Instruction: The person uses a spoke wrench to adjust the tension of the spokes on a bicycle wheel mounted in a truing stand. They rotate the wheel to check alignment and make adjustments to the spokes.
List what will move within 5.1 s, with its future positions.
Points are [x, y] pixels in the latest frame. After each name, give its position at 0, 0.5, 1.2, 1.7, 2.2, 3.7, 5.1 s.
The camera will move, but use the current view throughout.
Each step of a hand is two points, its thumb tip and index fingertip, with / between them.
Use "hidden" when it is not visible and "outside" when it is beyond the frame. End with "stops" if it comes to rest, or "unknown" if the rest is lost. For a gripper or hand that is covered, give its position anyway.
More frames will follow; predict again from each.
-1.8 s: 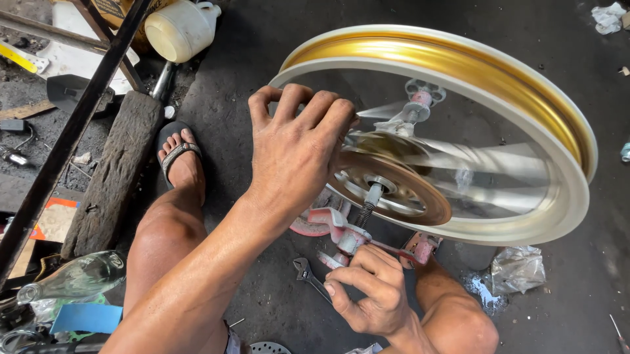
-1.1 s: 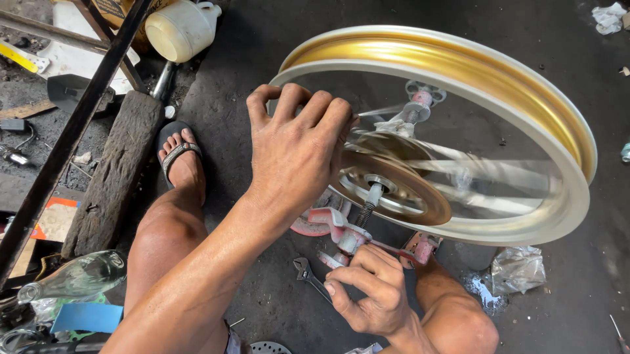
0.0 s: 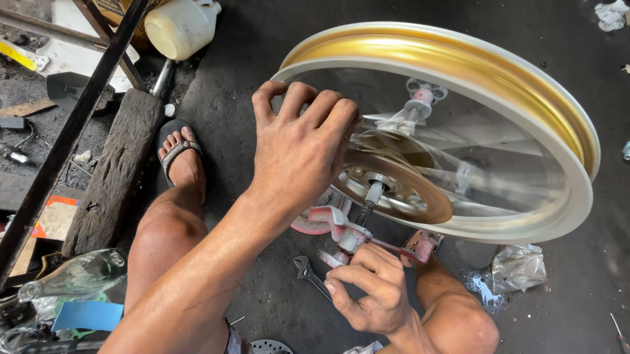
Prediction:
left hand: [343, 112]/[346, 115] [346, 122]/[343, 121] [350, 120]/[339, 125] [351, 113]/[342, 116] [345, 111]/[342, 113] [349, 111]/[336, 118] [336, 136]/[339, 111]

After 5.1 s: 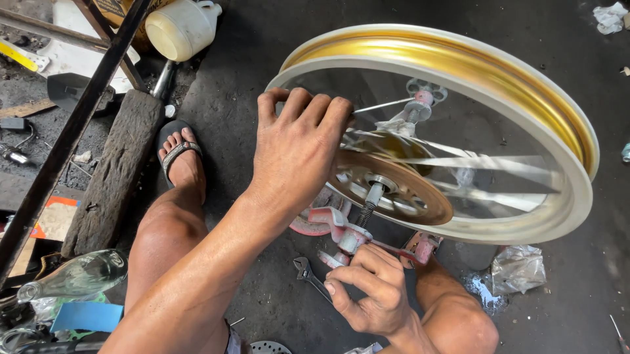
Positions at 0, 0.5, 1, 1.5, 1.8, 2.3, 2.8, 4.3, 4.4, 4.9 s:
left hand: [336, 138]/[339, 113] [340, 145]/[339, 117] [347, 134]/[338, 118] [335, 140]/[338, 128] [344, 135]/[338, 121] [330, 134]/[327, 126] [326, 131]/[325, 127] [327, 120]/[323, 121] stops
right hand: [328, 281]/[329, 277] [328, 281]/[330, 277] [329, 281]/[330, 278] [328, 281]/[330, 277] [328, 281]/[330, 277] [328, 281]/[330, 277] [327, 283]/[330, 279] [330, 284]/[331, 279] [330, 281]/[332, 280] [341, 278]/[344, 263]

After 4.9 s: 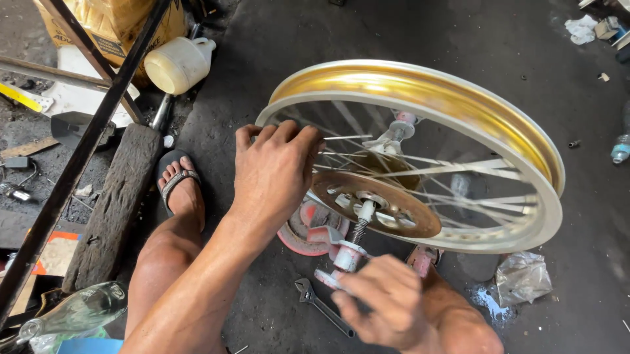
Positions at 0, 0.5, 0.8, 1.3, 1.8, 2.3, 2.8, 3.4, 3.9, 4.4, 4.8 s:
left hand: [319, 146]/[309, 144] [302, 139]/[293, 144] [292, 141]/[283, 150] [303, 137]/[292, 145] [316, 144]/[308, 141] [322, 146]/[311, 148] [329, 146]/[316, 149] [325, 149]/[316, 154] [327, 145]/[317, 150] stops
right hand: [336, 295]/[339, 280] [531, 236]/[535, 254] [403, 258]/[426, 228] [382, 302]/[375, 310] [332, 285]/[331, 275] [335, 275]/[333, 274] stops

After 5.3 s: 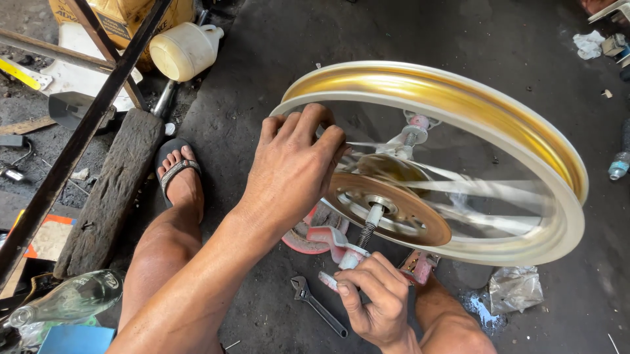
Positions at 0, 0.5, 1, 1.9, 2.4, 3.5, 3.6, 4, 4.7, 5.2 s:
left hand: [345, 146]/[333, 144] [344, 145]/[332, 145] [345, 145]/[331, 145] [345, 145]/[330, 146] [339, 138]/[330, 139] [348, 142]/[338, 138] [343, 142]/[334, 140] [329, 150]/[332, 146] [338, 145]/[332, 145] [343, 147]/[330, 144]

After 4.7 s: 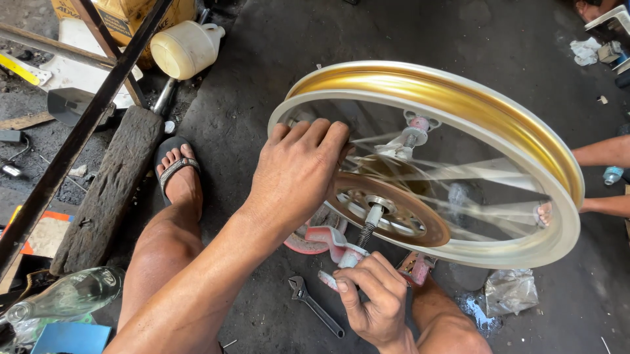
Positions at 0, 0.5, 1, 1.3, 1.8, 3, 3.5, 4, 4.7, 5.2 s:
left hand: [340, 145]/[334, 145] [345, 147]/[332, 144] [343, 143]/[330, 142] [343, 143]/[328, 145] [342, 144]/[328, 142] [335, 142]/[321, 142] [331, 137]/[320, 144] [332, 137]/[319, 139] [315, 148]/[323, 141] [327, 132]/[317, 137]

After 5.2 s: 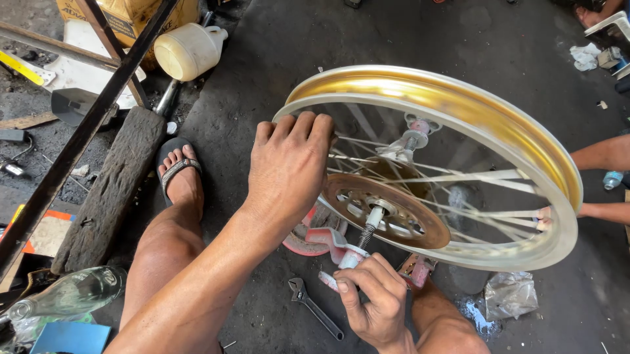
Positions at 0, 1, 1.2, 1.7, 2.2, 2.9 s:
left hand: [329, 134]/[319, 139] [306, 158]/[316, 145] [308, 158]/[315, 145] [310, 146]/[314, 144] [304, 157]/[312, 146] [302, 149]/[307, 146]

